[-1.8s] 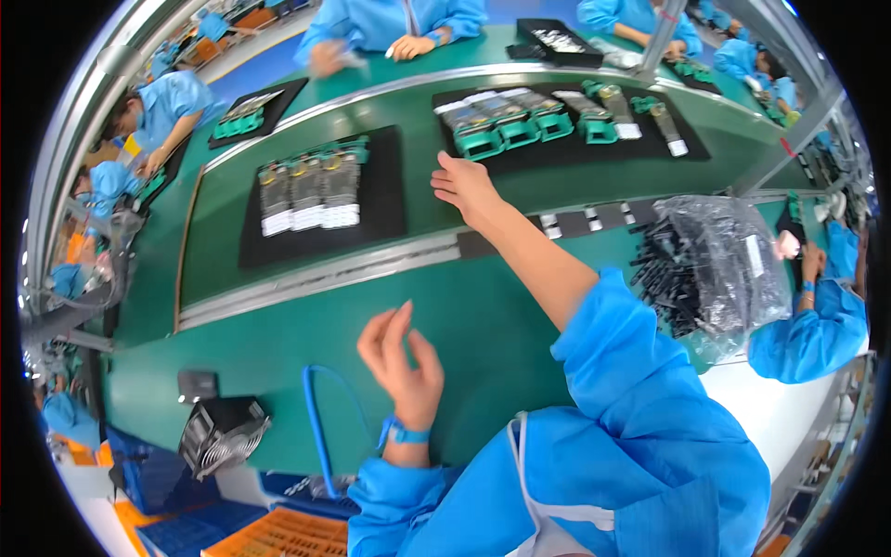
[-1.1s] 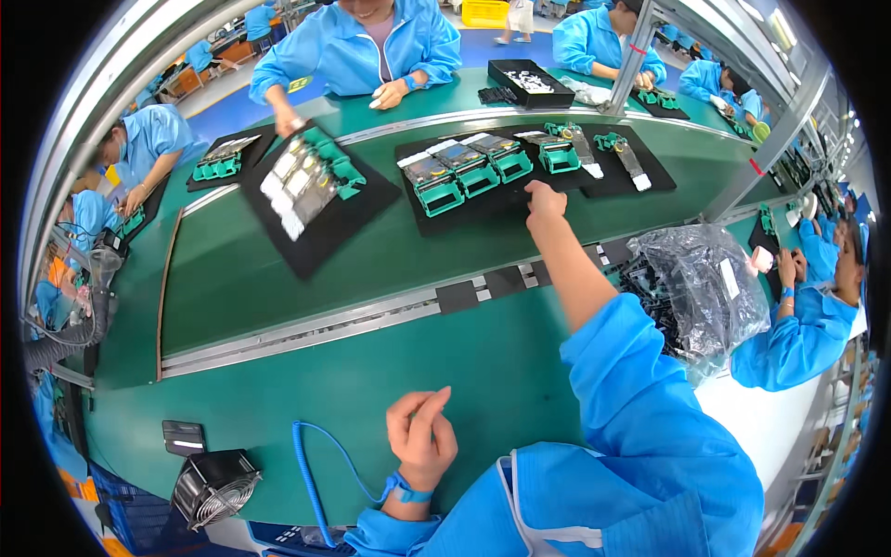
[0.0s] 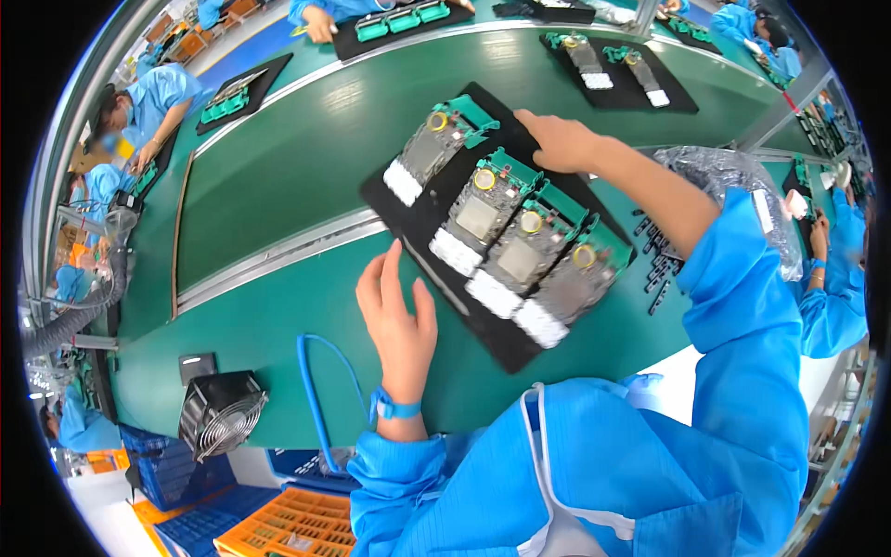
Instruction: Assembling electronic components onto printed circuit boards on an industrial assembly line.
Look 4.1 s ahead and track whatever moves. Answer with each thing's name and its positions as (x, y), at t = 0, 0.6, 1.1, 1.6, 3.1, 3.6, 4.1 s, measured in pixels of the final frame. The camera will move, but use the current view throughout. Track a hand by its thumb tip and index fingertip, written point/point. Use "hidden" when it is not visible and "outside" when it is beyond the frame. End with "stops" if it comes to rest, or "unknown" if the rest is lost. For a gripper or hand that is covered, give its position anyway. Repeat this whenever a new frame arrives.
black foam tray: (497, 230) (470, 296) (492, 297) stops
circuit board with green holder: (434, 146) (402, 300) (405, 328) (405, 328) (427, 320) (427, 319) (415, 310)
circuit board with green holder: (482, 212) (472, 304) (484, 310) stops
circuit board with green holder: (526, 251) (531, 294) (542, 285) stops
circuit board with green holder: (575, 283) (581, 278) (589, 263) stops
left hand: (413, 283)/(398, 243) (444, 328)/(391, 281) (408, 315)/(342, 290) (454, 337)/(388, 317) (428, 305)/(379, 275) (417, 300)/(381, 276) (381, 273)/(373, 255)
right hand: (538, 153)/(519, 117) (601, 229)/(597, 197) (621, 245)/(615, 248) (651, 246)/(650, 227) (429, 268)/(428, 263) (429, 274)/(428, 268) (436, 261)/(431, 214)

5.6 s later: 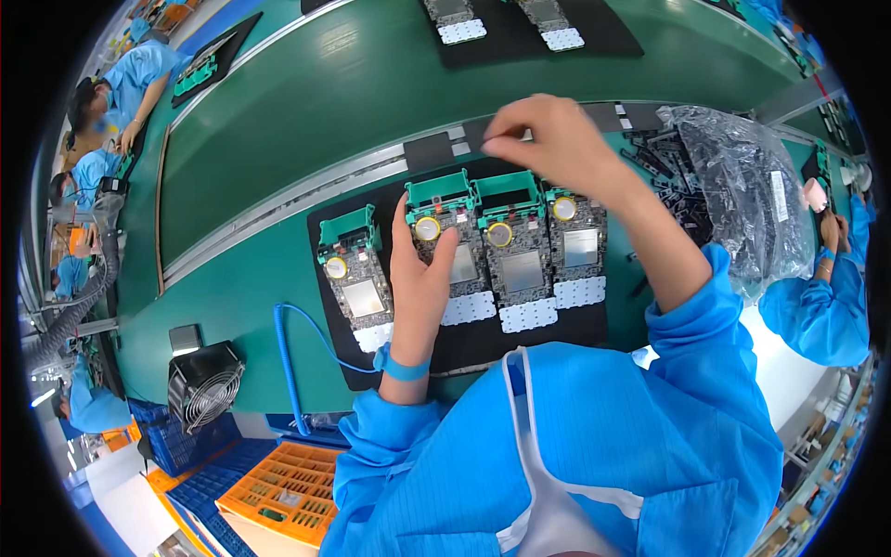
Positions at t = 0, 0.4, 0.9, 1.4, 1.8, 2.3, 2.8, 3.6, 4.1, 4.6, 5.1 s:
small black plastic strip: (473, 150) (430, 210) (429, 203) hidden hidden hidden hidden hidden hidden hidden hidden
small black plastic strip: hidden hidden hidden (622, 165) (634, 195) (625, 177) (642, 161) (496, 193) (491, 198) (492, 204) hidden
left hand: (454, 233)/(411, 192) (460, 236)/(411, 197) (445, 240)/(406, 200) (450, 282)/(397, 237) (545, 299)/(524, 236) (546, 293)/(514, 234) stops
right hand: (491, 149)/(498, 139) (437, 208)/(445, 198) (433, 203)/(432, 167) (632, 175)/(633, 165) (647, 191)/(656, 188) (632, 182)/(643, 187) (647, 176)/(655, 176) (516, 196)/(517, 186) (505, 200)/(516, 189) (502, 207)/(511, 188) (581, 227)/(591, 225)

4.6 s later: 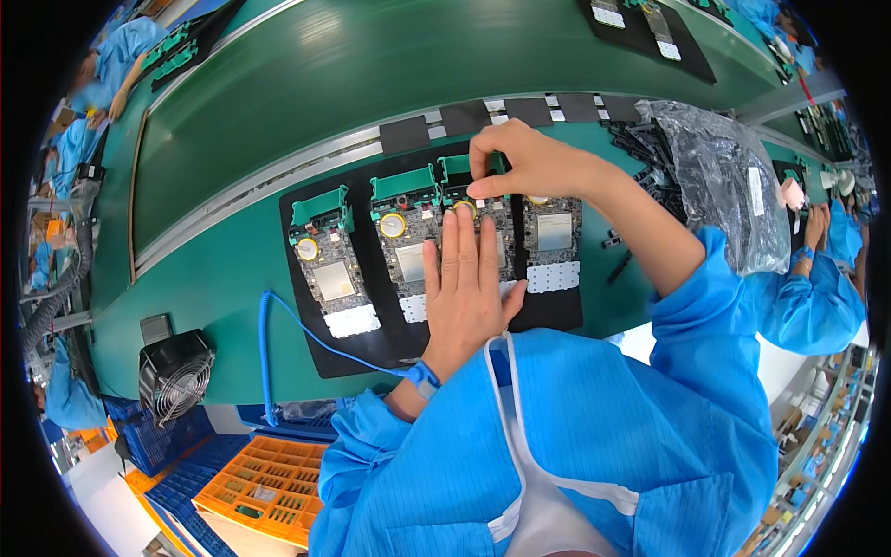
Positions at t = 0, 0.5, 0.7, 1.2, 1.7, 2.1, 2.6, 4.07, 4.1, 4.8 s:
black foam tray: (432, 256) (432, 256) (432, 256) (432, 256) (431, 246) (346, 118) outside stops
black foam tray: (647, 35) (647, 35) (647, 35) (647, 35) (647, 35) (647, 35) (615, 25) (379, 228) (381, 228) (446, 230)
circuit board with green holder: (329, 265) (329, 265) (329, 265) (329, 265) (329, 261) (256, 136) (226, 106) hidden hidden hidden
circuit board with green holder: (411, 245) (411, 245) (411, 245) (411, 245) (410, 245) (315, 114) (269, 73) hidden hidden hidden
circuit board with green holder: (477, 230) (477, 230) (477, 230) (477, 230) (481, 234) (370, 93) (307, 45) hidden hidden hidden
circuit board with green holder: (553, 223) (549, 215) (600, 187) (619, 174) (619, 174) (619, 174) hidden (632, 211) (634, 209) (515, 236)
circuit board with green holder: (606, 10) (606, 10) (606, 10) (606, 10) (606, 10) (606, 10) (575, 2) (307, 274) (304, 275) (336, 228)
circuit board with green holder: (659, 29) (659, 29) (659, 29) (659, 29) (659, 29) (659, 29) (629, 25) (391, 248) (395, 248) (439, 259)
left hand: (517, 280)/(484, 222) (512, 279)/(482, 216) (511, 281)/(480, 219) (396, 306)/(341, 268) (361, 295)/(307, 266) (363, 310)/(339, 275) (405, 315)/(404, 283) (326, 275)/(308, 244) (322, 279)/(307, 246) (300, 258)/(289, 226)
right hand: (472, 190)/(482, 173) (552, 212)/(562, 211) (608, 172)/(607, 178) (543, 215)/(561, 181) (551, 195)/(557, 196) (450, 45)/(458, 69) (567, 38)/(602, 47) (628, 194)/(656, 167) (632, 190)/(661, 164) (516, 234)/(527, 194)

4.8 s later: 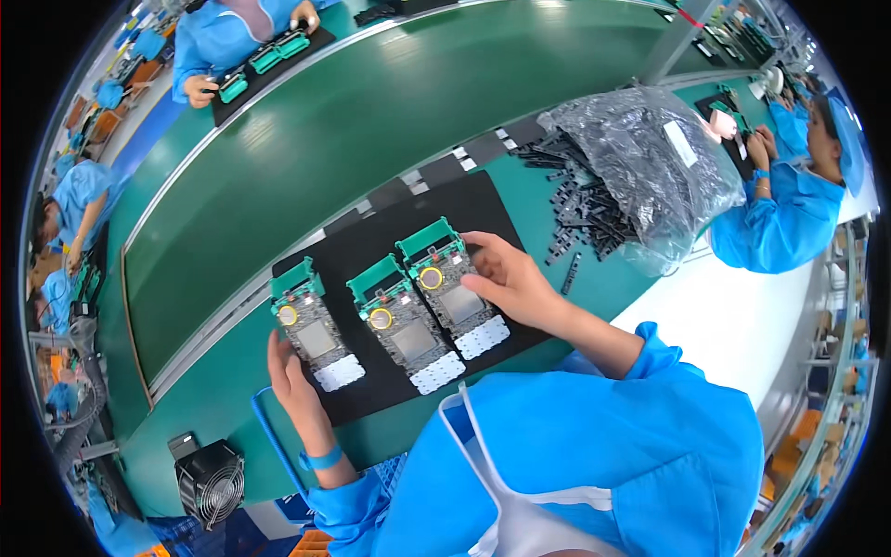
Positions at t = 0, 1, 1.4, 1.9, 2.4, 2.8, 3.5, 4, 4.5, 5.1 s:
circuit board with green holder: (405, 327) (392, 297) stops
small black plastic strip: hidden (505, 214) (446, 205) (425, 243) (428, 240) hidden hidden hidden hidden hidden
small black plastic strip: hidden hidden hidden hidden hidden (520, 151) (375, 250) (371, 261) (374, 257) hidden
left hand: (293, 358)/(276, 333) (412, 328)/(363, 286) (433, 324)/(372, 284) (478, 329)/(444, 274) (479, 329)/(444, 271) (447, 320)/(416, 277) (426, 309)/(365, 277) (423, 309)/(365, 278) (419, 312)/(368, 278) (422, 311)/(378, 274)
right hand: (464, 283)/(463, 244) (506, 221)/(502, 211) (461, 206)/(461, 195) (436, 240)/(439, 231) (440, 244)/(443, 230) (523, 144)/(525, 137) (389, 241)/(391, 235) (384, 259)/(389, 255) (386, 259)/(378, 242) (540, 141)/(538, 138)

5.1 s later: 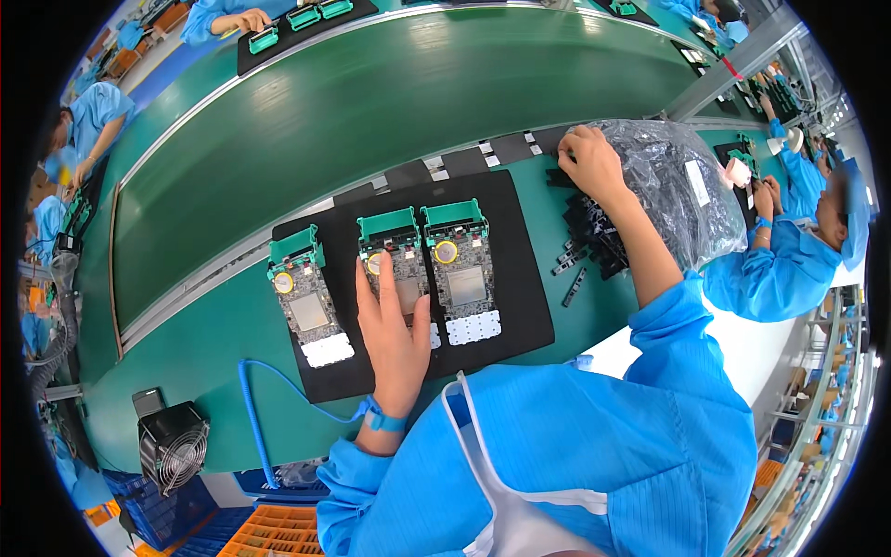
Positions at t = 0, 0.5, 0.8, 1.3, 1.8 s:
circuit board with green holder: (306, 297) (301, 296) (328, 293) (358, 292) (357, 292)
small black plastic strip: (562, 152) (550, 130) (402, 172) (326, 251) hidden
left hand: (421, 300)/(384, 255) (368, 302)/(320, 263) (331, 281)/(278, 256) (358, 280)/(307, 252) (360, 280)/(306, 251)
right hand: (564, 152)/(563, 149) (556, 134)/(554, 125) (417, 167)/(424, 162) (325, 254)/(342, 244) (372, 201)/(377, 173)

